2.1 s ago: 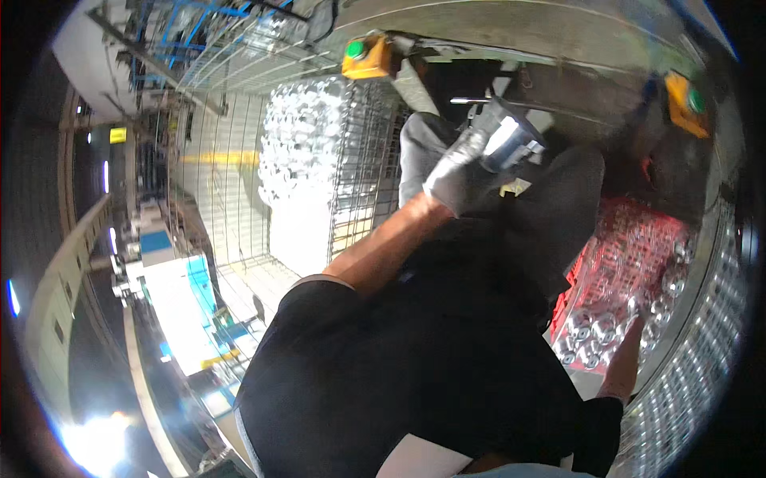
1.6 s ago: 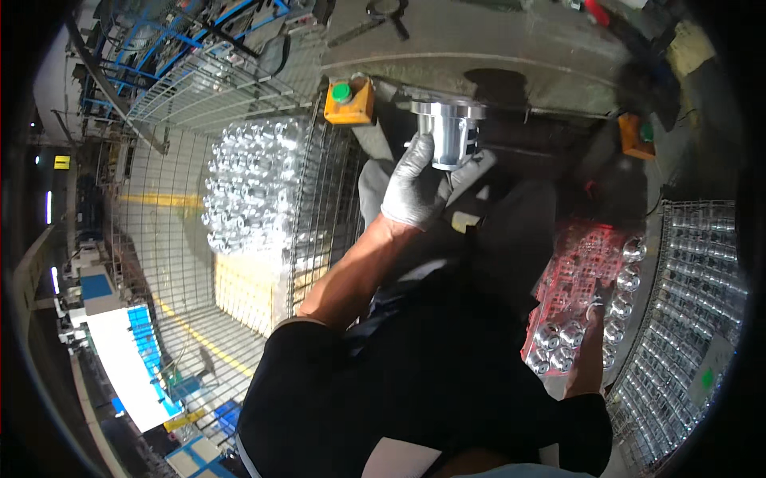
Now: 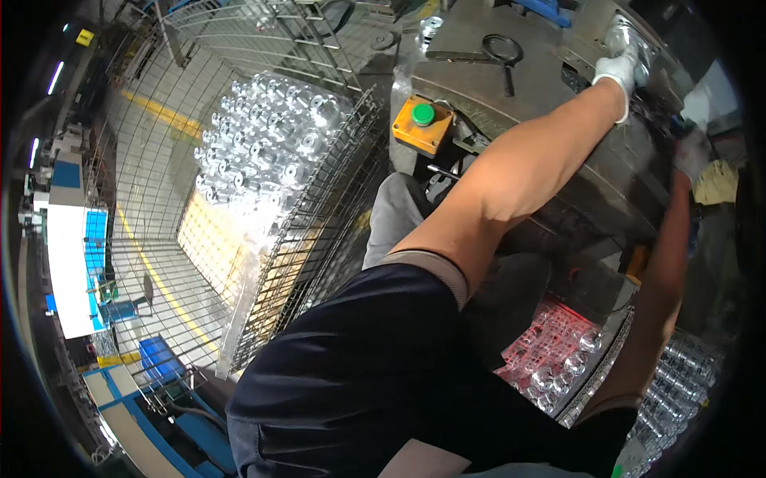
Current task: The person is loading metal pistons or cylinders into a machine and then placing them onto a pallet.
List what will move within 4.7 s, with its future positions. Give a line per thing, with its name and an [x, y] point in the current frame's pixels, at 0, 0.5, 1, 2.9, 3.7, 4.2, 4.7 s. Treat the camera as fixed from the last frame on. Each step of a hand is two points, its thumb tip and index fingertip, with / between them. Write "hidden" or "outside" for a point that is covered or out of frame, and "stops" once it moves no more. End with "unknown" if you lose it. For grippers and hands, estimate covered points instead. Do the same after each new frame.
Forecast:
shiny flanged metal cylinder: [625, 45] [623, 50] [623, 50] [623, 50] [602, 88] [616, 234] [543, 371]
shiny flanged metal cylinder: hidden hidden hidden hidden [239, 180] [350, 183] [480, 254]
red-handled toggle clamp: [666, 119] [667, 142] stops
left hand: [626, 45]/[616, 60] [467, 107]/[466, 71] [432, 161]/[433, 112] [252, 187]/[241, 189] [248, 176]/[226, 177] [328, 184]/[315, 153] [427, 210]/[442, 210]
right hand: [694, 123]/[697, 124] [664, 224]/[671, 216] [623, 258]/[650, 255] [598, 111]/[627, 95] [573, 85]/[612, 89] [569, 218]/[623, 219] [536, 363]/[544, 370]

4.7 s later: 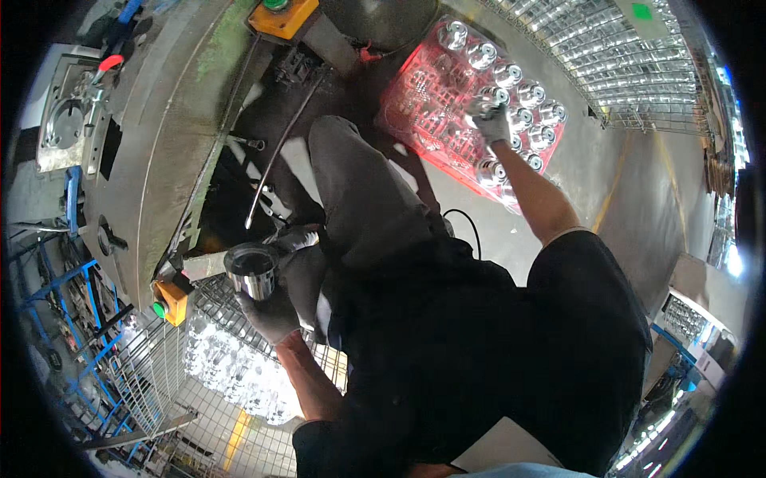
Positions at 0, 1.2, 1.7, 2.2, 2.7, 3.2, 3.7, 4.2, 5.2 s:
shiny flanged metal cylinder: [487, 104] [471, 101] hidden hidden hidden [527, 103] [527, 103] [527, 103] hidden
shiny flanged metal cylinder: [253, 270] [70, 230] [54, 134] [69, 116] [46, 145] [53, 132] stops
red-handled toggle clamp: [101, 81] [101, 81] [101, 81] [85, 86] [113, 67] [92, 72] stops
left hand: [235, 296]/[245, 267] [90, 224]/[82, 191] [68, 123]/[88, 91] [87, 107]/[98, 89] [61, 131]/[86, 111] [186, 291]/[154, 290] [192, 302]/[164, 311] [253, 298]/[238, 311] [273, 318]/[260, 333]
right hand: [475, 111]/[489, 99] [448, 100]/[458, 74] [361, 85]/[354, 55] [104, 73]/[100, 43] [96, 16]/[117, 10] [259, 33]/[263, 1] [278, 49]/[278, 7] [249, 106]/[243, 60] [58, 126]/[65, 84]

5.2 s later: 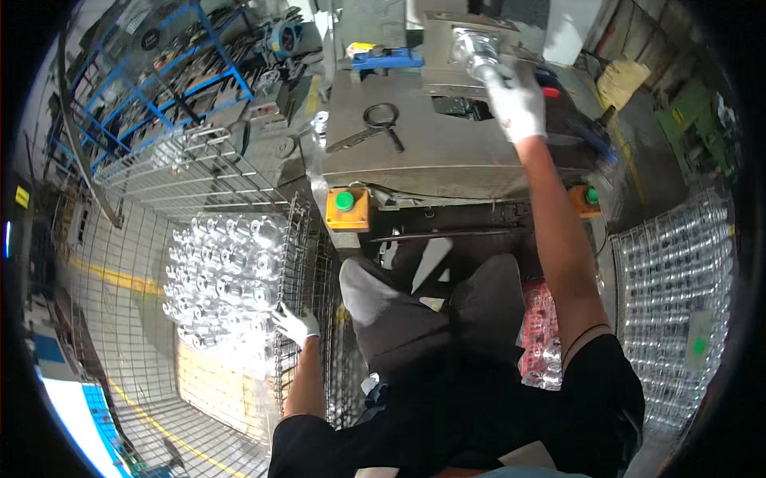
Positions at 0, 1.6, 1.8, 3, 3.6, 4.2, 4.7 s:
shiny flanged metal cylinder: [478, 53] hidden [456, 180] [575, 297] [571, 318] [560, 300] hidden
shiny flanged metal cylinder: hidden hidden hidden hidden hidden [219, 297] [235, 254]
left hand: [301, 309]/[278, 303] [321, 297]/[302, 291] [301, 318]/[282, 314] [248, 354]/[231, 352] [240, 340]/[213, 343] [225, 290]/[210, 293] [219, 274]/[235, 252]
right hand: [487, 66]/[503, 57] [452, 139]/[450, 119] [458, 182]/[470, 156] [563, 309]/[584, 307] [572, 316]/[588, 307] [576, 153]/[585, 136] [491, 82]/[501, 69]

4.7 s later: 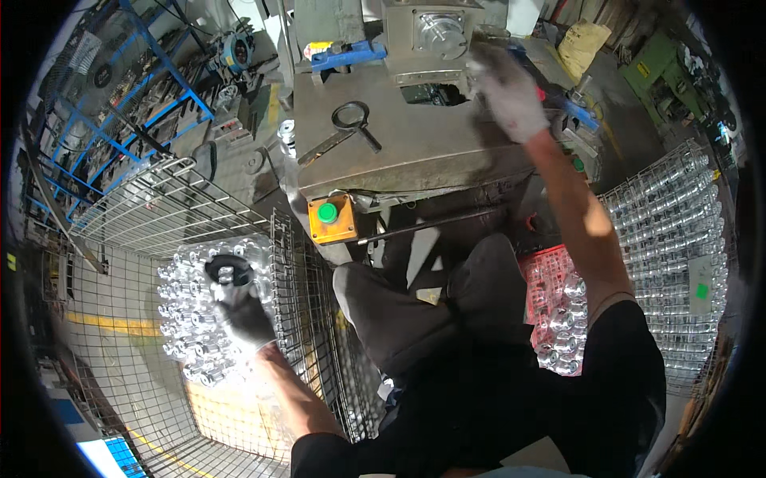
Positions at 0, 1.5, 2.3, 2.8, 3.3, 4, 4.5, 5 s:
shiny flanged metal cylinder: [230, 277] [446, 46] [450, 35] [467, 48] stops
shiny flanged metal cylinder: [563, 322] [563, 322] [563, 322] [563, 322] [563, 322] [557, 322] [564, 322] [576, 311]
left hand: [216, 300]/[230, 274] [456, 68]/[423, 58] [428, 33]/[434, 43] [403, 88]/[388, 80] [347, 230]/[333, 196] [295, 332]/[281, 325] [293, 345]/[287, 343] [292, 324]/[289, 323]
right hand: [485, 63]/[491, 49] [546, 160]/[539, 146] [531, 68]/[529, 60] [544, 73]/[539, 75] [562, 167]/[565, 151] [553, 327]/[568, 316] [556, 324]/[569, 315] [571, 312]/[575, 306]

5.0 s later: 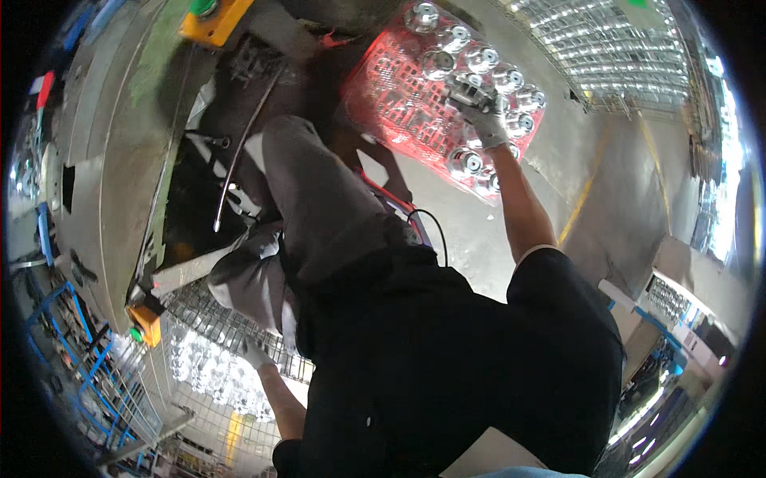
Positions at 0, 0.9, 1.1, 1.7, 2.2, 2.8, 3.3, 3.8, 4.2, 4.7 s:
shiny flanged metal cylinder: [24, 176] [24, 176] [24, 176] [24, 176] hidden [22, 218] [126, 277] [443, 114] [436, 142] hidden
red-handled toggle clamp: [42, 110] [42, 110] [42, 110] [42, 110] [53, 128] [45, 117] stops
left hand: [245, 335]/[246, 333] [153, 315]/[142, 305] [125, 329]/[122, 307] [78, 277]/[79, 254] unknown
right hand: [464, 100]/[467, 86] [462, 93]/[460, 77] [455, 110]/[467, 88] [386, 50]/[385, 39] [62, 101]/[70, 76] [99, 135]/[99, 102] [174, 258]/[134, 196] [425, 113]/[425, 105] [434, 157]/[432, 131] [449, 113]/[451, 95]

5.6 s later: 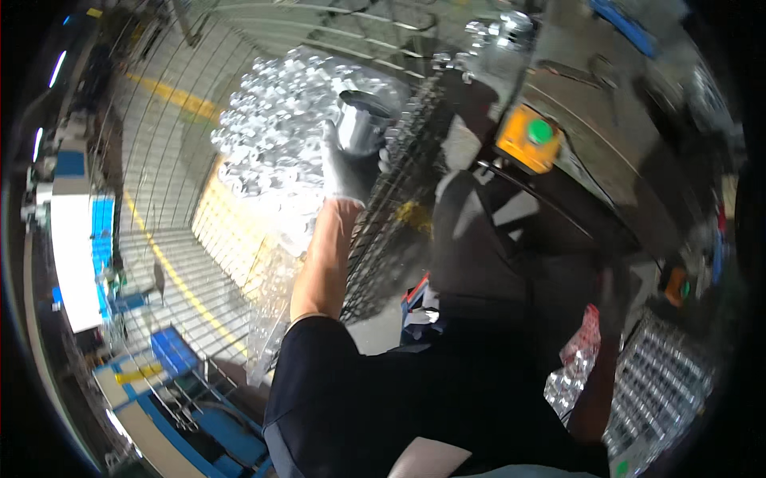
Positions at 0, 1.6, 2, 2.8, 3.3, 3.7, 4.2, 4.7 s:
shiny flanged metal cylinder: [363, 122] [685, 97] [693, 102] [704, 108] [704, 108] [704, 108] [704, 108] [686, 85]
left hand: [325, 124]/[365, 120] [653, 78]/[676, 89] [675, 81]/[676, 99] [519, 166]/[523, 116] [511, 173]/[512, 121] [371, 173]/[350, 158] [380, 188]/[360, 176] [347, 134]/[321, 123]
right hand: [603, 275]/[610, 256] [709, 225]/[722, 221] [721, 199]/[721, 190] [667, 261]/[682, 256] [667, 259]/[682, 256] [706, 195]/[718, 188] [700, 209]/[693, 205] [655, 72]/[663, 76]

